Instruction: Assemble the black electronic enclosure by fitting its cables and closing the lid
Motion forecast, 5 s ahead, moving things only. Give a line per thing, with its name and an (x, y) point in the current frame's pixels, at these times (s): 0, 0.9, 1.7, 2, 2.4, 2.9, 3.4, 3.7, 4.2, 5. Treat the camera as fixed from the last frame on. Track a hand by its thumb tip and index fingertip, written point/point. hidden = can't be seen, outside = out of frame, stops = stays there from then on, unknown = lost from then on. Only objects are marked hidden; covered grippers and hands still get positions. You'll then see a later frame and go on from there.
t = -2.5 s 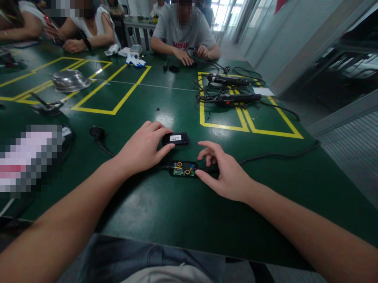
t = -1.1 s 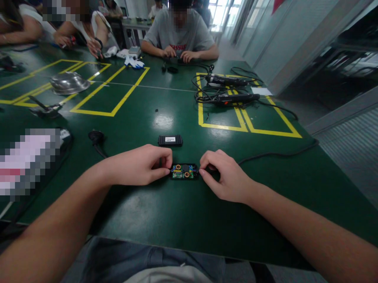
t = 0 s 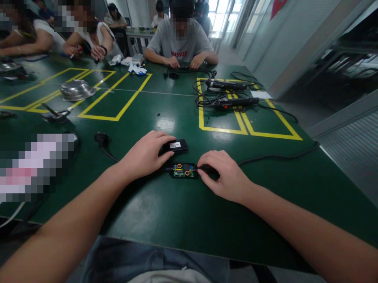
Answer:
black enclosure lid with white label: (175, 146) (186, 168) (186, 167) (185, 170) (186, 169) (184, 169) (184, 169) (177, 149) stops
left hand: (172, 152)/(175, 142) (181, 175)/(187, 164) (180, 175)/(184, 165) (180, 177)/(184, 168) (179, 177)/(184, 168) (179, 179)/(184, 168) (179, 178)/(183, 168) (175, 155)/(176, 146) (173, 171)/(167, 168) (169, 174)/(164, 175)
right hand: (201, 169)/(199, 170) (192, 175)/(192, 167) (192, 176)/(191, 167) (192, 177)/(191, 168) (192, 177)/(190, 167) (190, 178)/(190, 167) (191, 178)/(190, 165) (201, 174)/(200, 163) (199, 174)/(197, 175) (202, 171)/(202, 176)

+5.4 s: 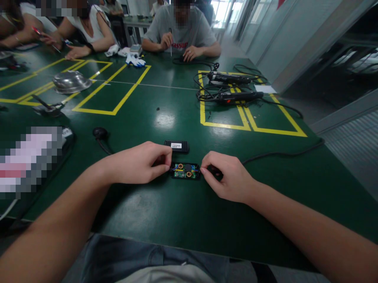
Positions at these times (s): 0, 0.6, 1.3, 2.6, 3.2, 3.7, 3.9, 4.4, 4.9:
black enclosure lid with white label: (177, 146) (178, 147) (185, 166) (187, 168) (177, 148) stops
left hand: (169, 171)/(164, 173) (174, 163)/(173, 161) (180, 174)/(186, 164) (182, 176)/(188, 165) (173, 153)/(177, 142) (172, 172)/(166, 174) (172, 170)/(167, 173) (167, 170)/(166, 173) (173, 155)/(177, 151)
right hand: (203, 169)/(203, 174) (203, 168)/(201, 171) (194, 180)/(193, 154) (195, 176)/(194, 167) (202, 172)/(201, 170) (200, 172)/(200, 174) (200, 172)/(199, 174) (204, 169)/(204, 175) (204, 169)/(202, 171)

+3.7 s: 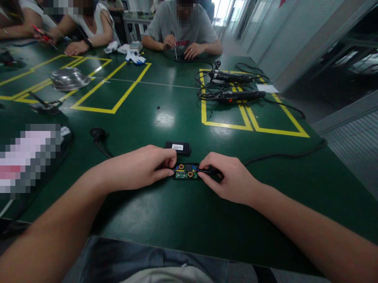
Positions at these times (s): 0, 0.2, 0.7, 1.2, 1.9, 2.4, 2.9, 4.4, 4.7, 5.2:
black enclosure lid with white label: (178, 148) (178, 148) (178, 148) (177, 148) (186, 169) (186, 169) (179, 146) stops
left hand: (172, 172)/(166, 174) (173, 170)/(167, 173) (167, 170)/(166, 173) (173, 155)/(177, 150) (181, 176)/(188, 166) (180, 177)/(188, 166) (177, 152)/(181, 141) (176, 152)/(176, 145) (173, 174)/(167, 171) (172, 169)/(165, 172)
right hand: (200, 172)/(200, 174) (200, 172)/(200, 174) (204, 169)/(205, 175) (205, 170)/(203, 171) (196, 175)/(195, 166) (195, 176)/(195, 168) (202, 173)/(203, 169) (202, 172)/(201, 173) stops

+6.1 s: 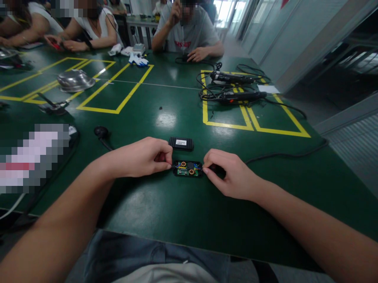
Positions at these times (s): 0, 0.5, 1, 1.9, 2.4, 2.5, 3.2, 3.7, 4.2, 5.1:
black enclosure lid with white label: (181, 143) (181, 144) (189, 156) (188, 166) (185, 152) (181, 145) stops
left hand: (168, 167)/(165, 170) (176, 152)/(179, 147) (182, 163)/(190, 151) (181, 174)/(186, 165) (182, 159)/(186, 150) (178, 152)/(181, 142) (177, 173)/(173, 168) (171, 166)/(167, 170) (170, 166)/(168, 168) (179, 154)/(183, 141)
right hand: (205, 169)/(208, 174) (205, 170)/(206, 172) (209, 171)/(203, 156) (198, 175)/(195, 167) (203, 170)/(205, 141) (203, 170)/(203, 150) (201, 171)/(202, 169) (207, 167)/(207, 172) (207, 168)/(208, 172) (209, 167)/(207, 163)

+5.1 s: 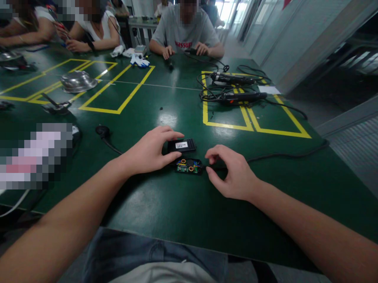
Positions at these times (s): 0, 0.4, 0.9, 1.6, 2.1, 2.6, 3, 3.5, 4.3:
black enclosure lid with white label: (181, 145) (189, 164) (189, 164) (177, 143) stops
left hand: (179, 154)/(183, 141) (184, 172)/(193, 162) (185, 172)/(194, 163) (173, 147)/(179, 139) (172, 148)/(177, 135) (172, 146)/(178, 141) (177, 159)/(172, 157) (176, 166)/(173, 169) (178, 171)/(176, 169)
right hand: (209, 167)/(206, 162) (200, 172)/(197, 162) (198, 171)/(198, 165) (202, 170)/(201, 164) (203, 168)/(201, 168) (204, 169)/(202, 170) stops

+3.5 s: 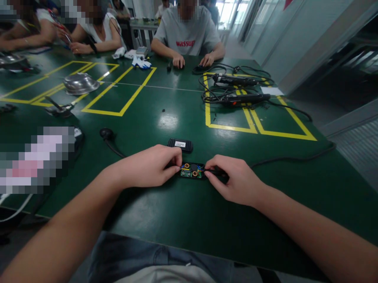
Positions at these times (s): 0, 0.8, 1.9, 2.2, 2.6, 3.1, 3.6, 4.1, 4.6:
left hand: (179, 169)/(176, 172) (182, 174)/(180, 172) (184, 175)/(183, 174) (186, 174)/(183, 173) (182, 173)/(182, 175) (180, 174)/(181, 176) (183, 174)/(182, 174) (183, 173)/(178, 175) (180, 173)/(180, 175)
right hand: (208, 172)/(206, 174) (210, 171)/(208, 174) (211, 176)/(210, 179) (210, 175)/(210, 180) (212, 174)/(212, 180) (210, 175)/(212, 180) (208, 172)/(210, 180) (208, 174)/(212, 181) (210, 172)/(213, 181)

